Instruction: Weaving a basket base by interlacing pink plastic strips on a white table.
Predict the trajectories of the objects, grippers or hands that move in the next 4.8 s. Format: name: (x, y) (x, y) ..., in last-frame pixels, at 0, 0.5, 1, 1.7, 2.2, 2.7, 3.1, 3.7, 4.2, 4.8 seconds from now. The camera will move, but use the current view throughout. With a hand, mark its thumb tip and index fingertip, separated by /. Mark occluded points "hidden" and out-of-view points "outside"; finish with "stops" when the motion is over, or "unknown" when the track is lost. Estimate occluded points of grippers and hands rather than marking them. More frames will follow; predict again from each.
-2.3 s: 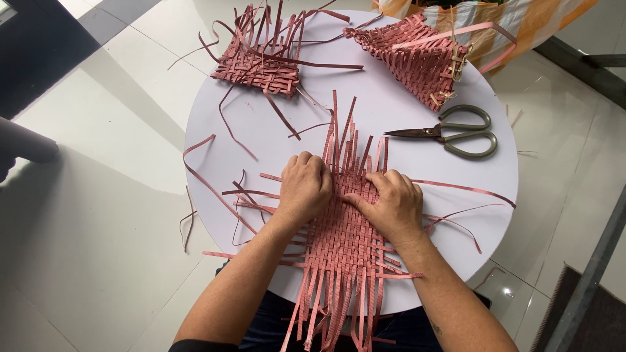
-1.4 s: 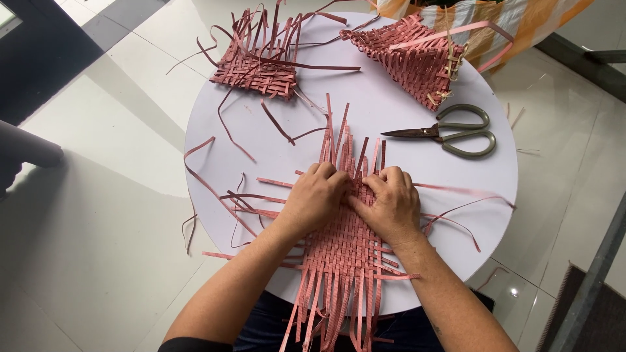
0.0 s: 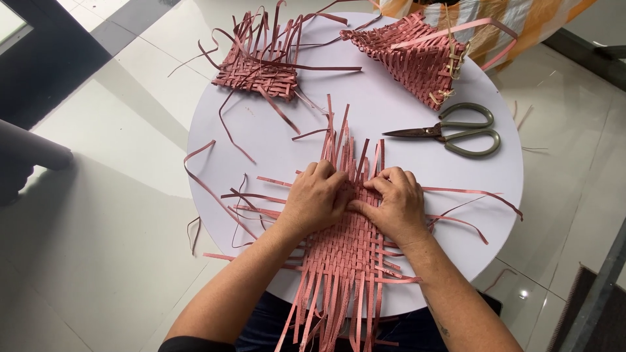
left hand: (345, 195)/(339, 185) (349, 199)/(340, 181) (326, 183)/(325, 172) (321, 180)/(321, 174) (328, 174)/(321, 175) (329, 175)/(318, 178) (324, 176)/(315, 178) (323, 177)/(316, 178) (320, 178)/(315, 179) (323, 177)/(322, 176)
right hand: (347, 204)/(367, 187) (347, 207)/(367, 178) (343, 185)/(341, 176) (342, 186)/(344, 181) (343, 182)/(344, 180) (341, 185)/(345, 173) (335, 186)/(330, 163) (337, 186)/(330, 170) (334, 184)/(331, 173) (333, 179)/(331, 179)

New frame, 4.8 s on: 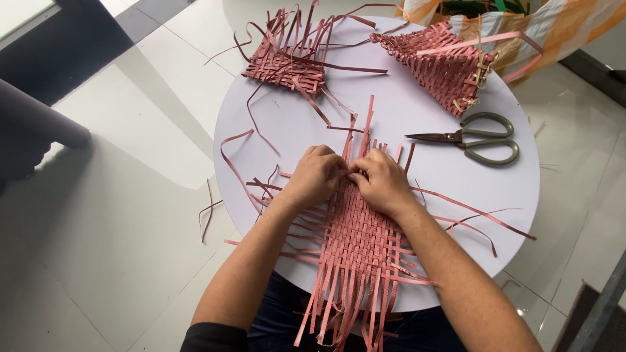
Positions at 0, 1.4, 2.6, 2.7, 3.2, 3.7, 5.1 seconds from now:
left hand: (342, 172)/(342, 172) (337, 173)/(332, 174) (344, 154)/(350, 145) (346, 153)/(350, 144) (351, 145)/(350, 138) (346, 146)/(346, 143) (325, 172)/(329, 167)

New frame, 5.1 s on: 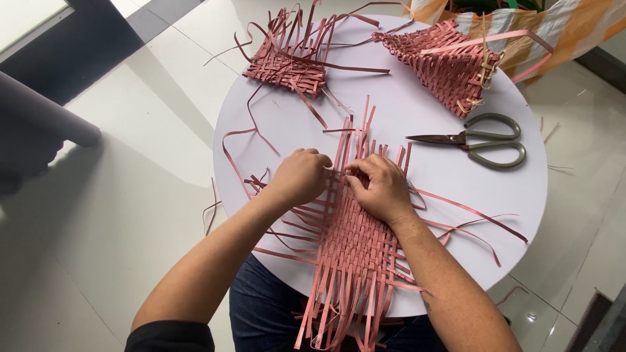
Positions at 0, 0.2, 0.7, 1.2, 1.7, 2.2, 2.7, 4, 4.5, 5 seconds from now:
flat pink woven basket base: (358, 227) (358, 227) (359, 227) (361, 228) (360, 224) (356, 226) (356, 233) (355, 227) (369, 204) (373, 203)
left hand: (323, 173)/(328, 168) (332, 175)/(331, 170) (326, 172)/(324, 176) (305, 173)/(305, 177) (293, 169)/(292, 171) (342, 189)/(345, 175) (358, 209)/(354, 186) (378, 211)/(359, 190) (370, 177)/(365, 170) (351, 159)/(362, 143)
right hand: (349, 180)/(348, 169) (350, 183)/(350, 153) (343, 184)/(348, 167) (341, 184)/(347, 167) (342, 183)/(348, 167) (345, 184)/(351, 166) (408, 174)/(408, 166) (406, 194)/(400, 192) (401, 189)/(391, 179) (393, 187)/(385, 172)

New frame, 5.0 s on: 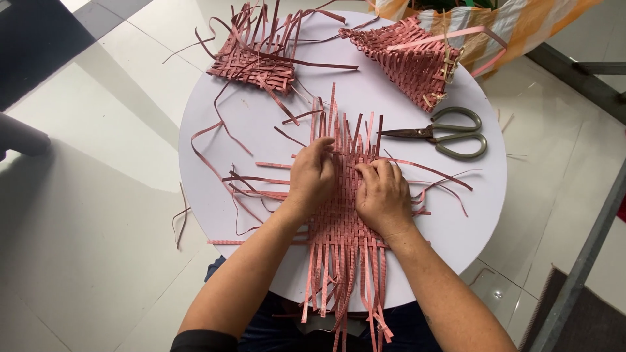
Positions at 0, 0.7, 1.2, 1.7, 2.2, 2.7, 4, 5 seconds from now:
left hand: (324, 157)/(333, 140) (336, 183)/(326, 166) (336, 183)/(324, 167) (332, 184)/(326, 170) (338, 182)/(325, 174) (338, 184)/(322, 159) (320, 153)/(318, 147) (313, 144)/(310, 144)
right hand: (366, 184)/(358, 168) (357, 184)/(356, 169) (355, 178)/(350, 168) (352, 178)/(349, 169) (351, 178)/(348, 172) (352, 176)/(347, 161) (346, 176)/(341, 156) (346, 178)/(340, 156)

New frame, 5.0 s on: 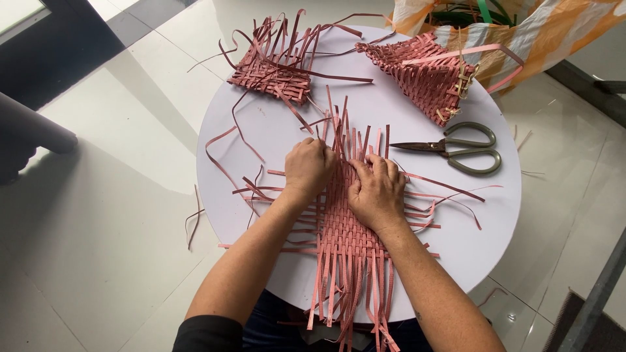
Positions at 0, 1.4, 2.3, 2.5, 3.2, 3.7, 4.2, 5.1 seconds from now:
left hand: (326, 151)/(324, 151) (320, 142)/(323, 138) (313, 142)/(307, 144) (305, 155)/(301, 145) (344, 184)/(343, 164) (346, 183)/(348, 161) (350, 183)/(337, 174) (340, 182)/(335, 156)
right hand: (357, 186)/(353, 164) (359, 185)/(354, 165) (360, 183)/(354, 165) (361, 184)/(354, 165) (359, 183)/(350, 166) (363, 182)/(367, 164) (359, 180)/(366, 168) (350, 181)/(343, 167)

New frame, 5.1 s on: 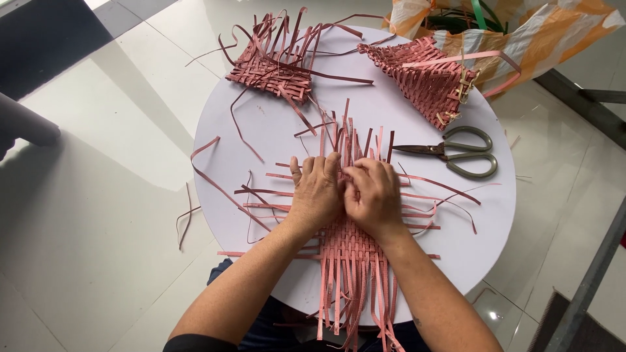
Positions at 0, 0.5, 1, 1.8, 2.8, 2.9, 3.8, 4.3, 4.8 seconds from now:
left hand: (342, 186)/(337, 159) (339, 186)/(336, 155) (340, 185)/(330, 152) (343, 223)/(326, 222) (340, 216)/(325, 208) (337, 220)/(321, 207) (345, 235)/(317, 230) (347, 234)/(334, 236) (345, 235)/(337, 231)
right hand: (353, 185)/(346, 171) (349, 184)/(347, 174) (350, 188)/(350, 176) (350, 191)/(349, 178) (340, 175)/(321, 168) (337, 176)/(324, 173) (330, 196)/(321, 203) (327, 193)/(330, 201) (361, 189)/(364, 176)

